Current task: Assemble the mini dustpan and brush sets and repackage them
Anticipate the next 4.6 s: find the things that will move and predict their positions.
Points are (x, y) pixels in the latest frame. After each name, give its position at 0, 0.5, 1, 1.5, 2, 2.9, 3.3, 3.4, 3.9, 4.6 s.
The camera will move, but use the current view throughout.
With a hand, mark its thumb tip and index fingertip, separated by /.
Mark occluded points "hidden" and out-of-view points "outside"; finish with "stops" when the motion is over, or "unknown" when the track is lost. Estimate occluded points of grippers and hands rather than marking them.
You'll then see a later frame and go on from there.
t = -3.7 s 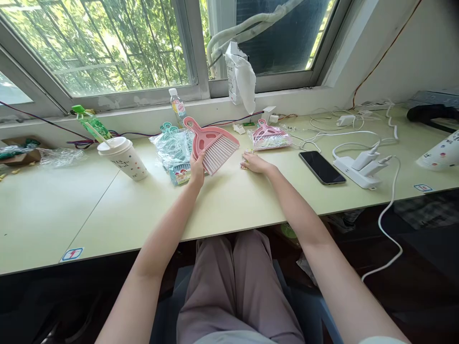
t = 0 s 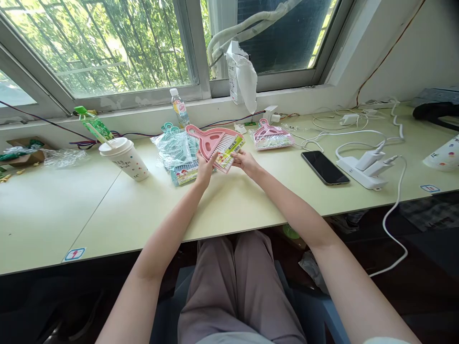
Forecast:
pink dustpan and brush set: (217, 146) (224, 148) (221, 153) (223, 152) (228, 141) (227, 141) (227, 139) (227, 139) (225, 140) (221, 147)
colorful paper label card: (229, 154) (233, 152) (230, 156) (232, 154) (236, 148) (235, 147) (235, 146) (233, 146) (233, 148) (230, 154)
clear plastic bag: (175, 148) (176, 146) (178, 149) (178, 140) (191, 125) (210, 123) (211, 116) (213, 119) (215, 123) (216, 129)
right hand: (229, 153)/(230, 151) (234, 153)/(235, 149) (231, 157)/(233, 153) (233, 155)/(234, 151) (237, 149)/(239, 146) (234, 148)/(237, 146) (233, 146)/(237, 145) (232, 147)/(236, 146) (232, 149)/(235, 146) (232, 154)/(241, 136)

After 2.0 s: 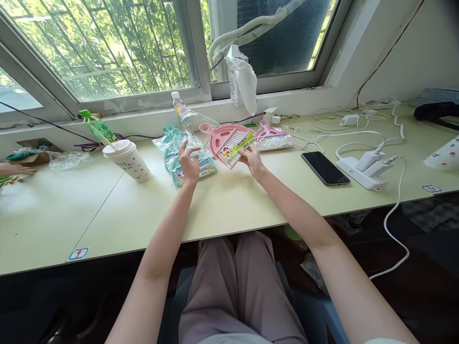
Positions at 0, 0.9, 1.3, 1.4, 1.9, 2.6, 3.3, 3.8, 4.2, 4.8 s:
pink dustpan and brush set: (229, 142) (228, 143) (227, 140) (227, 141) (225, 141) (221, 148) (219, 148) (226, 141) (230, 139) (229, 139)
colorful paper label card: (237, 149) (235, 148) (235, 147) (234, 147) (234, 149) (231, 155) (229, 154) (233, 149) stops
clear plastic bag: (192, 127) (211, 125) (211, 118) (213, 121) (216, 125) (216, 130) (214, 129) (221, 127) (226, 133) (226, 130)
left hand: (198, 153)/(200, 148) (212, 155)/(190, 132) (218, 158)/(196, 136) (220, 161)/(201, 135) (213, 151)/(212, 141) (214, 156)/(211, 152) (212, 155)/(211, 150) (216, 150)/(219, 147) (231, 161)/(229, 152) (218, 152)/(198, 142)
right hand: (237, 150)/(239, 147) (235, 149)/(238, 147) (234, 147)/(238, 146) (232, 148)/(236, 147) (233, 150)/(235, 147) (232, 155)/(241, 138) (230, 156)/(235, 145) (232, 151)/(238, 142) (235, 150)/(242, 141) (236, 151)/(243, 141)

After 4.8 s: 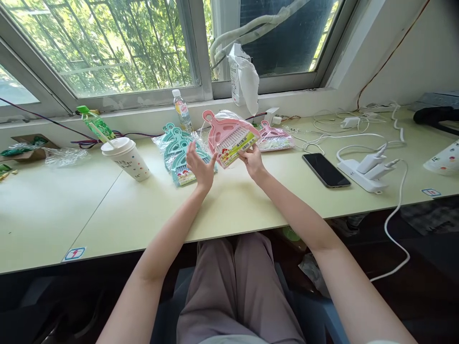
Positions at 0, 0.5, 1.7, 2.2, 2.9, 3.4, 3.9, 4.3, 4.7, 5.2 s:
left hand: (220, 152)/(199, 141) (217, 157)/(217, 157) (224, 157)/(220, 151) (224, 155)/(220, 149) (226, 158)/(221, 148) (227, 158)/(223, 149) (226, 158)/(220, 147) (225, 158)/(218, 147) stops
right hand: (237, 150)/(244, 141) (233, 154)/(241, 144) (236, 153)/(243, 144) (234, 148)/(241, 140) (247, 137)/(245, 142) (250, 136)/(247, 142) (239, 144)/(245, 143) (239, 145)/(243, 143) (236, 153)/(240, 145) (234, 152)/(239, 146)

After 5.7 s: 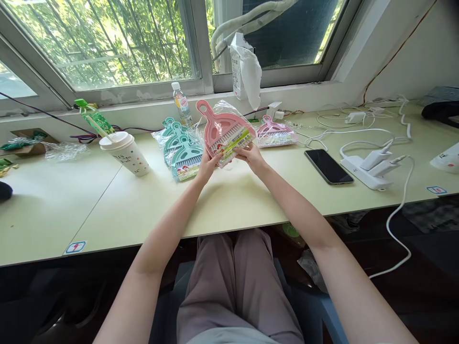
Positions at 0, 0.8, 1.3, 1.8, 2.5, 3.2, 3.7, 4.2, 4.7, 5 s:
pink dustpan and brush set: (227, 134) (234, 128) (228, 132) (228, 133) (228, 134) (229, 134) (218, 136) (221, 142) (222, 146) (224, 146)
colorful paper label card: (234, 146) (239, 139) (234, 144) (234, 144) (234, 145) (233, 145) (224, 144) (227, 146) (229, 149) (230, 149)
clear plastic bag: (228, 127) (233, 126) (229, 129) (229, 130) (230, 132) (230, 133) (221, 136) (223, 142) (224, 146) (225, 147)
left hand: (224, 153)/(216, 139) (238, 161)/(241, 159) (224, 151)/(221, 141) (226, 153)/(220, 142) (226, 154)/(217, 140) (227, 155)/(218, 143) (215, 153)/(208, 144) (213, 155)/(213, 152) (218, 157)/(217, 156) (222, 163)/(220, 159)
right hand: (233, 148)/(239, 142) (239, 144)/(245, 134) (235, 147)/(242, 140) (233, 148)/(240, 141) (233, 148)/(239, 141) (233, 148)/(238, 142) (258, 136)/(252, 138) (246, 143)/(245, 134) (245, 142)/(245, 141) (246, 141)/(247, 141)

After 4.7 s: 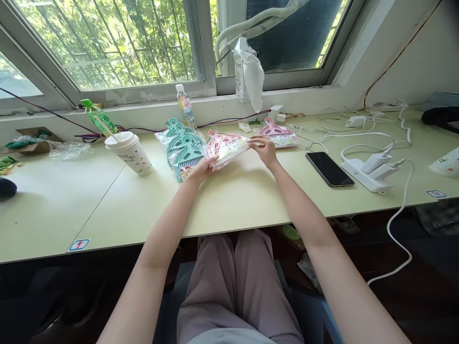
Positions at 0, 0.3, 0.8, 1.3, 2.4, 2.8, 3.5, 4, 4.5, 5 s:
pink dustpan and brush set: (225, 147) (226, 147) (229, 150) (228, 149) (231, 146) (232, 144) (228, 139) (238, 140) (258, 138) (275, 137)
colorful paper label card: (232, 150) (232, 151) (232, 156) (232, 155) (233, 154) (234, 153) (230, 152) (240, 151) (259, 149) (273, 147)
clear plastic bag: (227, 147) (227, 148) (229, 150) (229, 149) (232, 147) (234, 144) (230, 140) (240, 140) (259, 138) (275, 137)
teal dustpan and brush set: (189, 158) (189, 158) (189, 158) (189, 158) (189, 158) (189, 158) (189, 158) (189, 158) (191, 160) (199, 165)
clear plastic bag: (189, 160) (189, 160) (189, 160) (189, 160) (189, 160) (189, 160) (189, 160) (189, 160) (191, 161) (199, 166)
left hand: (221, 158)/(219, 157) (225, 164)/(223, 160) (225, 163)/(222, 161) (223, 164)/(221, 160) (221, 151)/(225, 155) (222, 153)/(220, 154) (216, 151)/(215, 150) (225, 155)/(224, 150) (213, 170)/(222, 159) (227, 172)/(233, 166)
right hand: (248, 143)/(247, 142) (249, 143)/(249, 143) (243, 152)/(244, 150) (244, 151)/(246, 151) (246, 151)/(245, 146) (244, 149)/(246, 142) (242, 146)/(243, 139) (250, 148)/(253, 140) unknown

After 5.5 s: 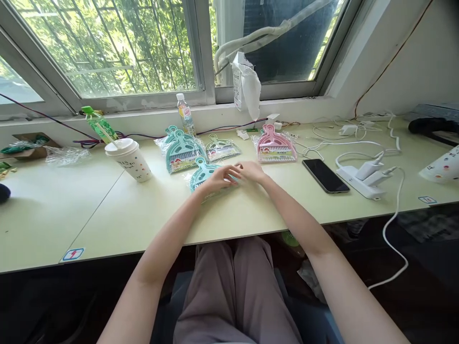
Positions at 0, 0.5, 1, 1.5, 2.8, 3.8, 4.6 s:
teal dustpan and brush set: (212, 179) (227, 176) (230, 159) (217, 149) (227, 155) (235, 163) (242, 151)
clear plastic bag: (212, 180) (227, 177) (230, 161) (218, 149) (225, 156) (212, 156) (171, 141)
left hand: (237, 187)/(240, 176) (225, 158)/(220, 156) unknown
right hand: (235, 169)/(238, 170) (233, 161)/(235, 161) (244, 147)/(245, 148) (232, 157)/(235, 159) (236, 154)/(241, 151) (245, 157)/(247, 153) (251, 147)/(257, 148)

